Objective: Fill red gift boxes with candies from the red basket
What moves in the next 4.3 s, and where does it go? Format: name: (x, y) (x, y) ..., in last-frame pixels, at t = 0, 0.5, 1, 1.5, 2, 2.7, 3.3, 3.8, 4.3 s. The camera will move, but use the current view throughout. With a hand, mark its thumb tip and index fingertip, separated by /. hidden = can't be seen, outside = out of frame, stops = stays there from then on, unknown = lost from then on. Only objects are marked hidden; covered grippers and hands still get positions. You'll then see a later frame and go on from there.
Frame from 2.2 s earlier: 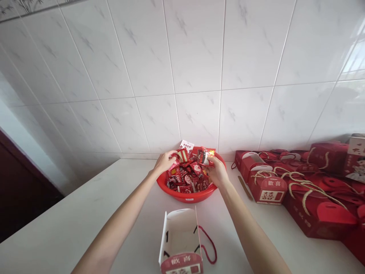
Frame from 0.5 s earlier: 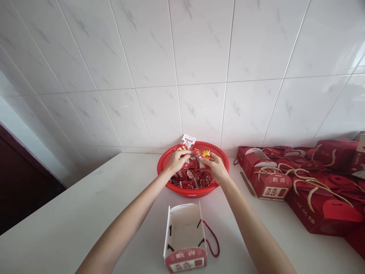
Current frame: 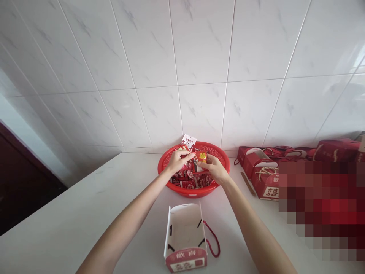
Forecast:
handful of red and yellow wrapped candies: (202, 159) (208, 157) (207, 158) (210, 160) (213, 159) (216, 157) stops
left hand: (196, 154)/(190, 163) (191, 155)/(195, 152) (193, 156)/(194, 147) (194, 154)/(194, 148) (183, 157)/(189, 155) (192, 171)/(199, 166) (195, 167)/(200, 160) (196, 168)/(202, 162) (195, 154)/(196, 153)
right hand: (195, 162)/(196, 157) (201, 157)/(202, 154) (199, 159)/(200, 156) (202, 158)/(204, 155) (206, 155)/(210, 154) (210, 154)/(213, 152) stops

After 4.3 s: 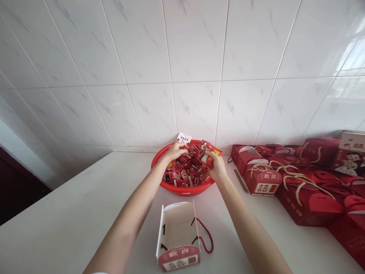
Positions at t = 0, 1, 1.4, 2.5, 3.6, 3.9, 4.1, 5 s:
red gift box with double-happiness label and red cord handles: (179, 237) (179, 237) (179, 237) (180, 240) (188, 225) stops
handful of red and yellow wrapped candies: (210, 154) (209, 152) (207, 156) (181, 204) (182, 219) (183, 225) stops
left hand: (189, 152)/(191, 152) (189, 146)/(185, 145) (187, 145)/(188, 143) (167, 204)/(168, 205) (172, 194)/(171, 196) (176, 194)/(175, 197) (174, 196)/(173, 199) (183, 218)/(188, 204)
right hand: (205, 152)/(208, 151) (205, 151)/(206, 149) (199, 152)/(199, 149) (181, 212)/(170, 211) (184, 203)/(172, 204) (189, 201)/(179, 207) (190, 207)/(187, 220) (203, 207)/(200, 211)

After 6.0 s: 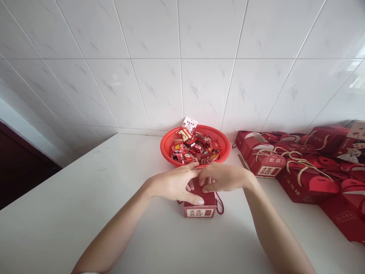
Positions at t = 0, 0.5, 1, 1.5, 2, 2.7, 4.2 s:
red gift box with double-happiness label and red cord handles: (200, 199) (199, 198) (198, 197) (197, 199) (204, 203) (208, 200) (280, 176)
left hand: (202, 205)/(206, 186) (199, 197)/(206, 171) (196, 195)/(191, 193) (195, 197)/(194, 186) (194, 200)/(198, 192) (214, 184)/(218, 160) (220, 183)/(221, 175)
right hand: (205, 190)/(202, 194) (214, 180)/(213, 179) (215, 192)/(215, 192) (217, 185)/(221, 188) (207, 190)/(201, 189) (207, 179)/(215, 185) (284, 155)/(292, 161)

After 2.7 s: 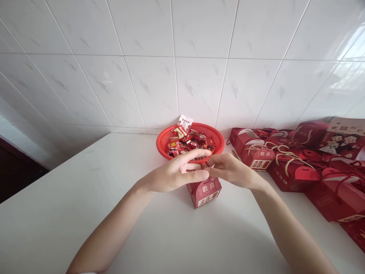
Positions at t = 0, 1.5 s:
red gift box with double-happiness label and red cord handles: (204, 190) (269, 167)
left hand: (209, 173)/(213, 153) (215, 176)/(216, 169)
right hand: (203, 171)/(210, 176) (272, 148)/(279, 153)

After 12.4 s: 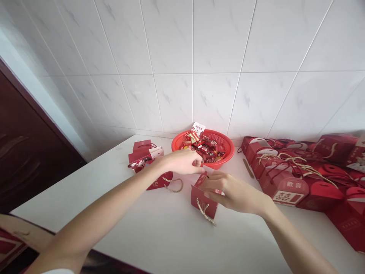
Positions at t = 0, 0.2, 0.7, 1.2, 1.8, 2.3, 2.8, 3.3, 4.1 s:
red and white wrapped candies: hidden hidden hidden hidden hidden (211, 139) (209, 140) (217, 139) (222, 143)
left hand: (204, 171)/(193, 171) (211, 178)/(201, 173) (184, 173)/(192, 174) (208, 157)/(207, 154) (208, 162)/(208, 161) (211, 142)/(211, 142) (205, 137)/(209, 134) (202, 143)/(205, 143) (201, 162)/(201, 160)

